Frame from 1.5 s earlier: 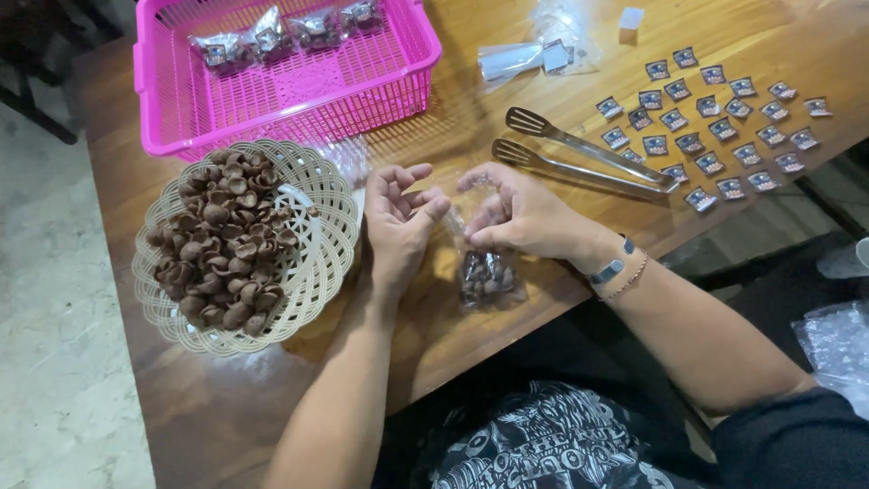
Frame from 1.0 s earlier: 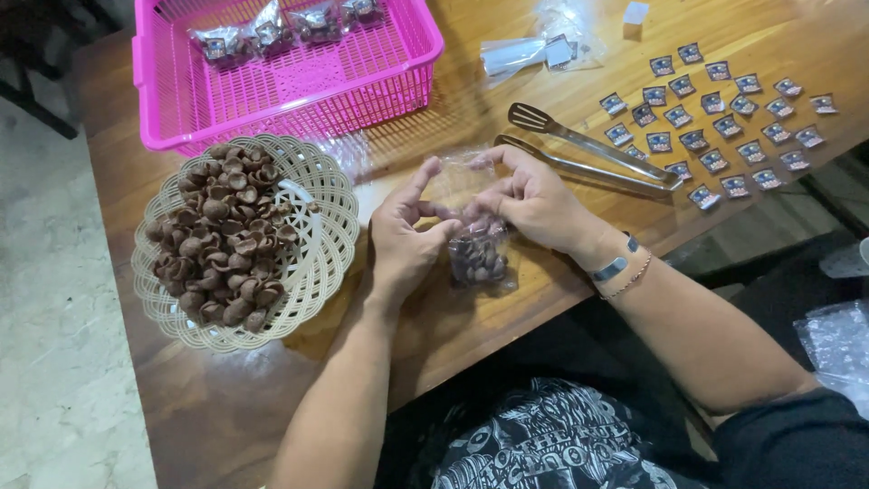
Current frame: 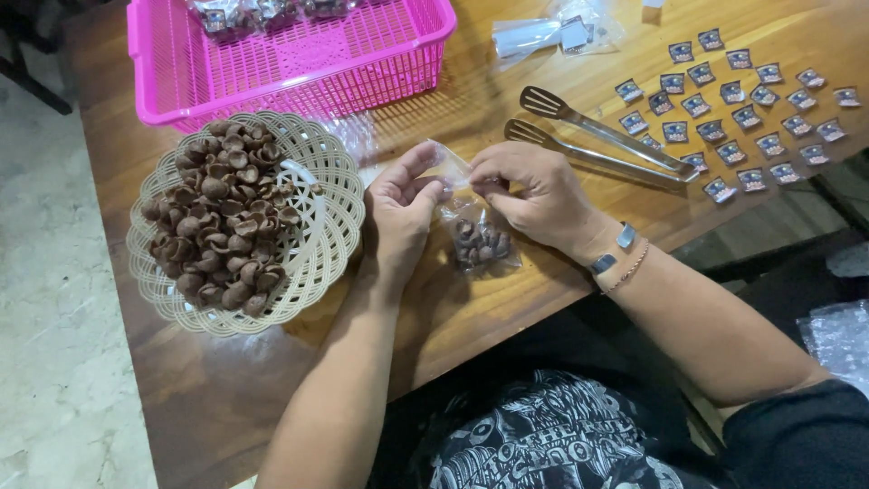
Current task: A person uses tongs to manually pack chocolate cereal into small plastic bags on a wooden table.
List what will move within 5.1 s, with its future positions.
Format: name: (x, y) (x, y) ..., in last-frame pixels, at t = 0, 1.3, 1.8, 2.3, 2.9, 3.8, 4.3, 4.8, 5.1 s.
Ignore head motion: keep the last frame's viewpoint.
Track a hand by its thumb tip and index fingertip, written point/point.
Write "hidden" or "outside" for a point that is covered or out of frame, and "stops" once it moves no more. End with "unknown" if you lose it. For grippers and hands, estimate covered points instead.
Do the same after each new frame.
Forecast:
small dark square label sticker: (629, 91) (629, 91) (629, 91) (629, 91) (629, 91) (629, 91) (629, 91) (629, 67) (488, 243)
left hand: (443, 184)/(432, 143) (455, 192)/(440, 144) (457, 195)/(441, 125) (475, 197)/(468, 185) (458, 180)/(456, 178) (478, 241)/(489, 228) (475, 251)/(476, 232) (464, 247)/(469, 226) (462, 244)/(470, 224)
right hand: (471, 182)/(463, 181) (478, 184)/(469, 166) (478, 173)/(466, 160) (485, 174)/(489, 188) (480, 191)/(481, 166) (492, 237)/(487, 236) (644, 77)/(639, 68) (646, 57)/(645, 68) (491, 237)/(499, 232)

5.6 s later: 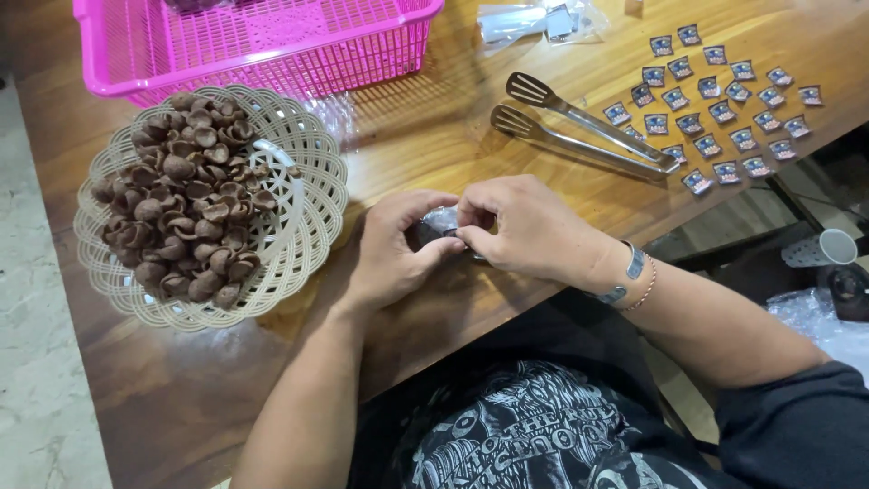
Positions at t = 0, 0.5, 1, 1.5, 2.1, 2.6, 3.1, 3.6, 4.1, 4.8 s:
small clear bag filled with chocolate cereal: (439, 228) (450, 217) (438, 213) outside outside stops
small clear plastic bag: hidden hidden hidden hidden hidden hidden hidden (299, 105) (296, 36) (462, 143)
left hand: (467, 242)/(463, 199) (459, 237)/(442, 174) (470, 228)/(448, 182) (476, 249)/(481, 217) (478, 255)/(489, 239) (463, 242)/(480, 234) (466, 243)/(486, 235) (466, 249)/(484, 240) (457, 222)/(471, 201) (432, 173)/(426, 169)
right hand: (463, 236)/(468, 231) (457, 226)/(459, 185) (458, 200)/(454, 194) outside outside (331, 71)/(325, 62) (330, 121)/(270, 88) (333, 107)/(348, 118) (377, 38)/(369, 44) (487, 90)/(491, 31)

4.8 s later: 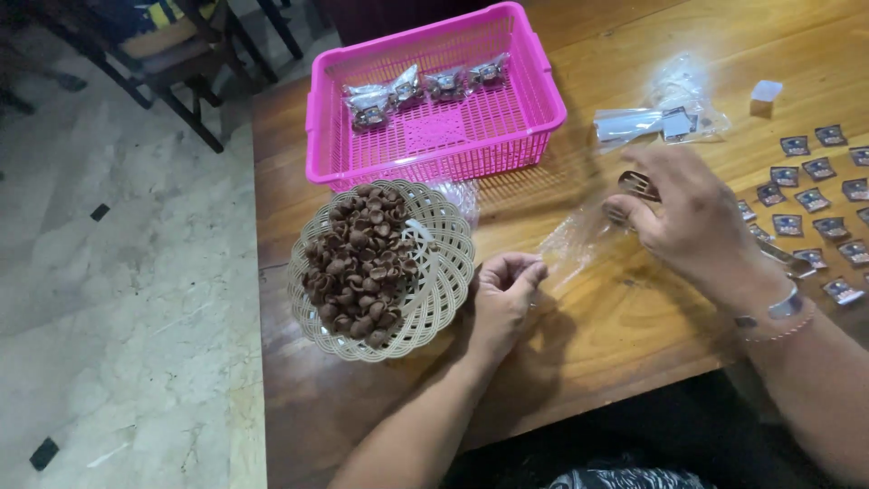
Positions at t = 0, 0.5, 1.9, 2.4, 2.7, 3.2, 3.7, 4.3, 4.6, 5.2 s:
small clear plastic bag: (577, 238) (540, 234) (533, 243) (536, 236) (530, 244) (559, 280) (549, 263) (547, 253) (544, 245) (547, 252)
left hand: (546, 259)/(541, 255) (551, 260)/(536, 283) (559, 273)/(556, 288) (557, 263)/(551, 261) (566, 271)/(566, 273) (550, 267)/(551, 277) (560, 288)/(551, 285) (545, 277)/(540, 269) stops
right hand: (604, 197)/(612, 153) (543, 286)/(552, 283) (558, 281)/(570, 272) (566, 285)/(566, 283) (571, 273)/(568, 280) (566, 298)/(569, 290) (571, 294)/(563, 273) (553, 288)/(571, 280) (559, 272)/(580, 274) (568, 258)/(570, 240)

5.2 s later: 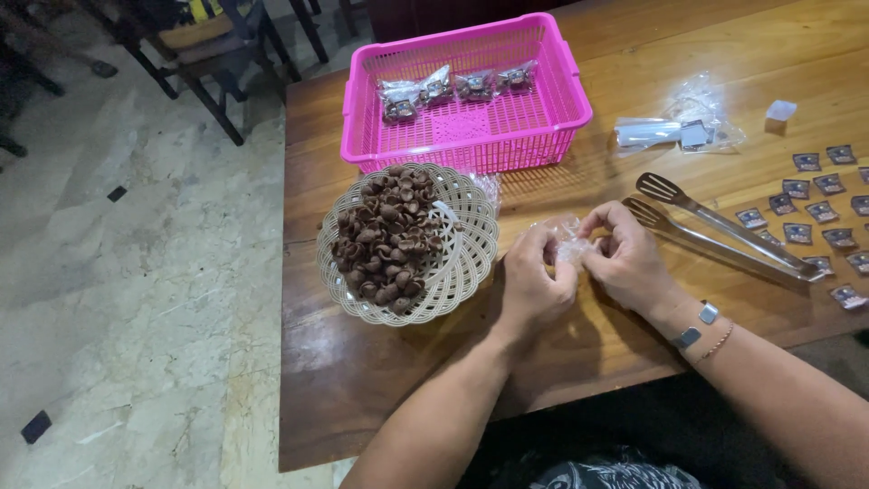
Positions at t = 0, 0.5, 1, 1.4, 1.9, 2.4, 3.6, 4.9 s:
small clear plastic bag: (563, 239) (560, 236) (567, 237) (566, 247) (579, 273) (626, 344) (617, 364) (556, 259)
metal slotted tongs: (721, 235) (721, 235) (721, 235) (721, 235) (721, 235) (721, 235) (721, 235) (701, 225)
left hand: (561, 262)/(554, 257) (548, 257)/(542, 247) (549, 260)/(547, 261) (552, 268)/(557, 253) (575, 280)/(588, 248) (614, 323)/(608, 323) (590, 322)/(591, 317) (589, 290)/(578, 254)
right hand: (582, 247)/(586, 229) (586, 250)/(589, 245) (583, 243)/(590, 249) (567, 264)/(576, 246) (603, 291)/(592, 287) (648, 321)/(640, 327) (625, 333)/(622, 332) (691, 240)/(713, 204)

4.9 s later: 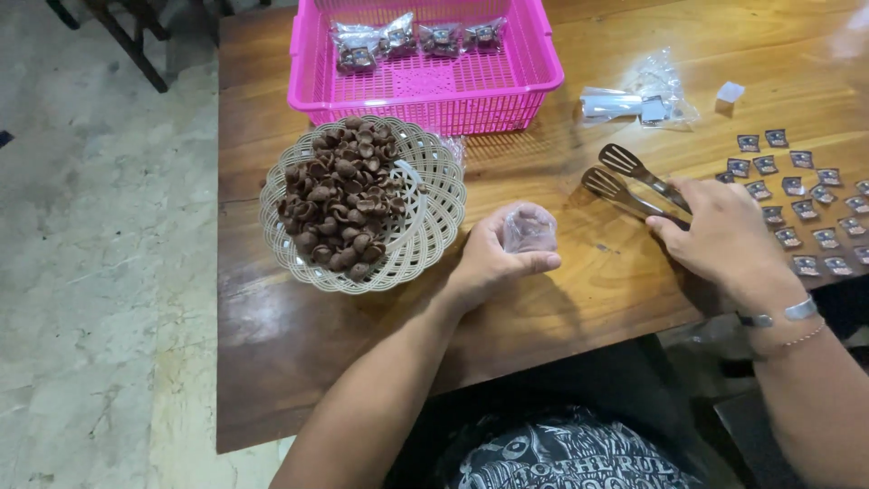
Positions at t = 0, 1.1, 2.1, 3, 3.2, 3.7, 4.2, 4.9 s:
small clear plastic bag: (527, 230) (502, 231) (502, 213) (506, 214) (509, 215) (510, 211) (508, 211) (503, 213)
metal slotted tongs: (661, 201) (431, 160) (600, 154) (473, 140) (458, 147) (471, 157) (594, 171) (479, 163)
left hand: (559, 262)/(548, 225) (556, 214)/(538, 212) (537, 236)/(521, 197) (537, 232)/(522, 200) (541, 231)/(524, 205) (538, 229)/(511, 196) (536, 229)/(515, 188) (536, 225)/(520, 193)
right hand: (652, 215)/(673, 181) (431, 189)/(424, 161) (605, 172)/(588, 136) (469, 158)/(473, 119) (457, 162)/(458, 137) (479, 165)/(474, 153) (608, 184)/(585, 163) (485, 180)/(471, 144)

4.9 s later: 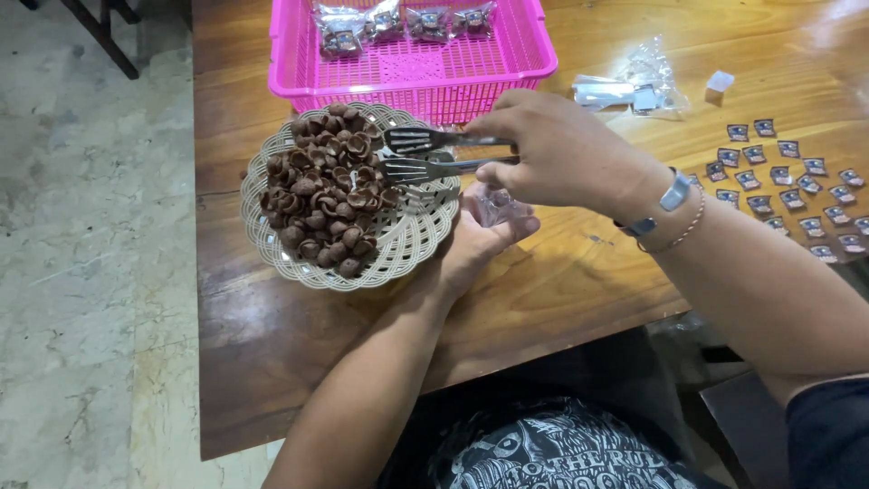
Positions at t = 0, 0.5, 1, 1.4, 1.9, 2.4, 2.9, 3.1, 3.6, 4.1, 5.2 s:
metal slotted tongs: (478, 152) (495, 152) (601, 169) (510, 159) (511, 154) (609, 167) (482, 170) (478, 167) (534, 150) (604, 145) (604, 149)
left hand: (534, 218)/(516, 184) (534, 219)/(515, 181) (539, 220)/(525, 191) (533, 219)/(510, 188) (534, 223)/(522, 190) (535, 223)/(516, 178) (535, 218)/(520, 187) (532, 222)/(495, 189) (536, 224)/(522, 185) (538, 232)/(526, 188) (533, 236)/(515, 184)
right hand: (482, 171)/(467, 133) (503, 169)/(491, 148) (604, 187)/(582, 151) (512, 178)/(497, 131) (519, 172)/(503, 142) (616, 186)/(595, 149) (483, 187)/(467, 149) (486, 177)/(472, 158) (542, 166)/(529, 135) (615, 166)/(586, 122) (620, 162)/(606, 131)

